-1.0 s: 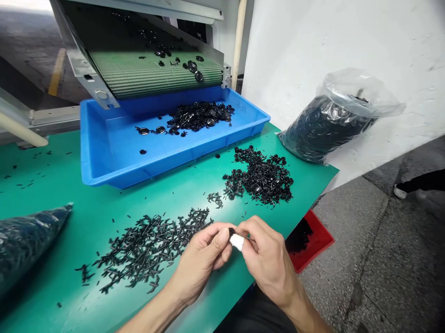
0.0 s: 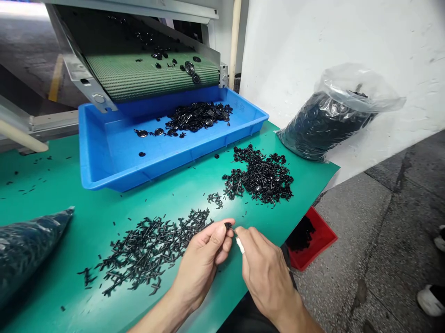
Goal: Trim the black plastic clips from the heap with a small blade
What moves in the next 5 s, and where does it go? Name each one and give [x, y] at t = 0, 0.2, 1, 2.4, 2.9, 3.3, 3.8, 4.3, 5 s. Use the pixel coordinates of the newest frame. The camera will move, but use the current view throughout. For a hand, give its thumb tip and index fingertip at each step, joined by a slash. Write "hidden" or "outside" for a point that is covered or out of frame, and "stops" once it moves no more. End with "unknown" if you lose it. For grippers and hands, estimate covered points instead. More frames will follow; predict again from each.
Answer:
small thin blade tool: [236, 233] [236, 234] [234, 234] [278, 224] [282, 225] [264, 227] [238, 231] [236, 233] [234, 235]
black plastic clip: hidden hidden hidden hidden [235, 198] [228, 235] [232, 233] [229, 227] [229, 231]
left hand: [227, 223]/[237, 222] [227, 223]/[236, 223] [229, 227]/[237, 225] [213, 216]/[223, 229] [216, 217]/[227, 225] [225, 220]/[233, 229] [231, 227]/[237, 232] [227, 226]/[231, 221] [232, 236]/[236, 231]
right hand: [248, 241]/[234, 236] [247, 243]/[234, 231] [243, 242]/[231, 229] [240, 200]/[228, 198] [242, 206]/[229, 198] [248, 236]/[227, 226] [247, 238]/[226, 233] [252, 240]/[234, 231] [248, 243]/[235, 249]

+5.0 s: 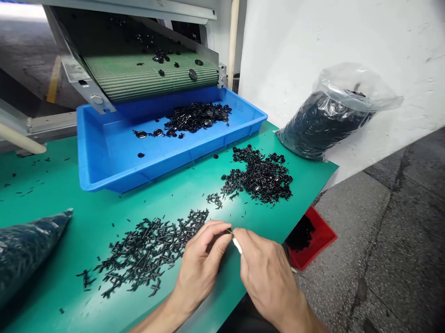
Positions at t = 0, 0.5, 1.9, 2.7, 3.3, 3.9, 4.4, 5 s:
small thin blade tool: [233, 235] [294, 227] hidden [232, 231] hidden hidden hidden [236, 228]
black plastic clip: hidden hidden hidden hidden hidden [236, 204] [227, 224] [228, 232]
left hand: [231, 236]/[235, 231] [223, 222]/[227, 220] [227, 226]/[232, 219] [226, 228]/[229, 224] [222, 223]/[226, 220] [222, 219]/[227, 222] [225, 224]/[229, 224] [228, 226]/[234, 233]
right hand: [247, 243]/[234, 249] [251, 201]/[240, 197] [245, 230]/[219, 224] [244, 239]/[231, 237] [254, 208]/[242, 211] [249, 207]/[236, 204] [251, 238]/[232, 221] [245, 231]/[223, 228]

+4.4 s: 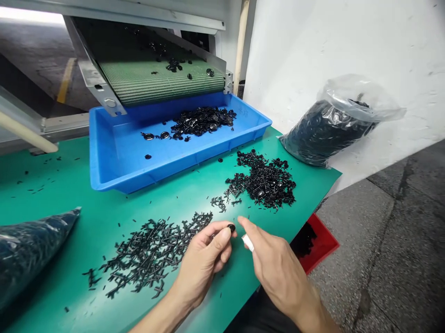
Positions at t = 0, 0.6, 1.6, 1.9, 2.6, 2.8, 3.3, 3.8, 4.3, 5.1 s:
small thin blade tool: hidden [241, 232] [236, 238] [239, 222] [269, 229] [256, 224] [271, 235] [282, 256] [280, 256] [277, 254]
small clear bag of black clips: [28, 252] [28, 252] [28, 252] [28, 252] [28, 252] [28, 252] outside outside outside outside
left hand: [230, 228]/[233, 228] [232, 229]/[238, 237] [234, 235]/[232, 232] [227, 232]/[228, 230] [120, 209]/[121, 213] unknown
right hand: [255, 242]/[236, 225] [249, 236]/[228, 232] [248, 250]/[235, 239] [251, 237]/[240, 245] [238, 206]/[232, 208] [221, 212]/[215, 215] [231, 219]/[228, 224] [249, 233]/[240, 234] [246, 232]/[236, 233] [241, 230]/[237, 235]

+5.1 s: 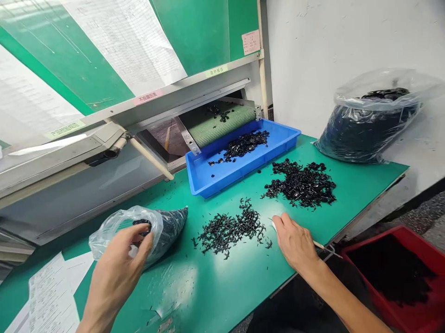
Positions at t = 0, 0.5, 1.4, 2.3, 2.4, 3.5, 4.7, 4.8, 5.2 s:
small thin blade tool: [319, 245] [321, 246] [321, 245] [260, 217] [264, 224] [273, 227] [310, 209] [311, 209] [271, 197]
black plastic clip: hidden hidden [232, 243] [233, 244] [239, 243] [269, 224] hidden hidden hidden
left hand: [148, 234]/[147, 230] [184, 263]/[180, 251] [234, 246]/[231, 240] [234, 247]/[233, 239] [241, 244]/[240, 237] [271, 227]/[266, 224] [257, 202]/[258, 202] [256, 202]/[259, 203] [261, 203]/[263, 205]
right hand: [282, 222]/[279, 227] [281, 223]/[279, 226] [282, 223]/[278, 225] [277, 224]/[262, 217] [277, 231]/[263, 226] [281, 231]/[272, 226] [276, 194]/[272, 195] [275, 194]/[271, 196] [281, 202]/[276, 205]

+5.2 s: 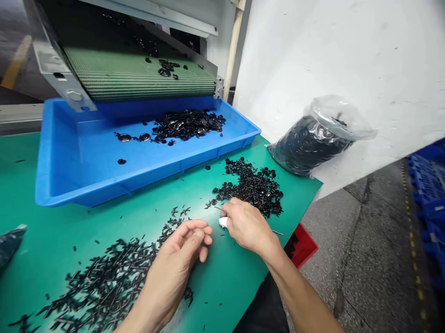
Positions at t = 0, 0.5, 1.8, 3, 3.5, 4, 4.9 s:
small thin blade tool: [221, 210] hidden [228, 236] [225, 231] hidden hidden [223, 242]
black plastic clip: hidden hidden [219, 237] [208, 234] hidden hidden hidden
left hand: [208, 226]/[209, 226] [209, 228]/[211, 227] [220, 240]/[221, 231] [212, 236]/[214, 234] [204, 223]/[212, 229] [213, 232]/[214, 226] [220, 244]/[218, 237]
right hand: [233, 217]/[225, 221] [236, 228]/[230, 234] [246, 251]/[229, 241] [240, 239]/[230, 248] [225, 209]/[218, 209] [235, 250]/[213, 229] [237, 255]/[222, 246]

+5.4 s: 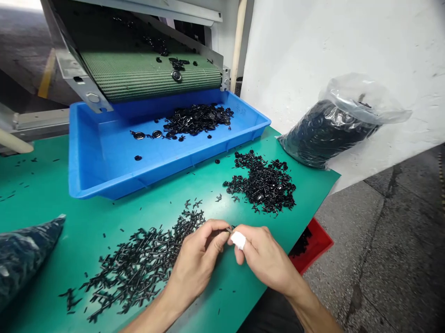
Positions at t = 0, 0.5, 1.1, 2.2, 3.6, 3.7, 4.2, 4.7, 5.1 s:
small thin blade tool: [232, 229] [274, 201] [278, 211] hidden [280, 229] [279, 225] [256, 228] [231, 231] [228, 230]
black plastic clip: hidden hidden hidden [228, 227] [213, 221] hidden hidden hidden hidden
left hand: [229, 234]/[231, 232] [216, 217]/[220, 214] [215, 214]/[219, 214] [226, 224]/[234, 220] [215, 218]/[218, 216] [212, 216]/[218, 218] [223, 222]/[228, 217] [224, 227]/[227, 221] [225, 230]/[228, 224]
right hand: [244, 241]/[237, 257] [236, 184]/[228, 184] [238, 202]/[230, 204] [245, 229]/[227, 227] [237, 208]/[227, 206] [237, 206]/[228, 208] [238, 237]/[214, 230] [247, 240]/[232, 243] [240, 241]/[229, 244]

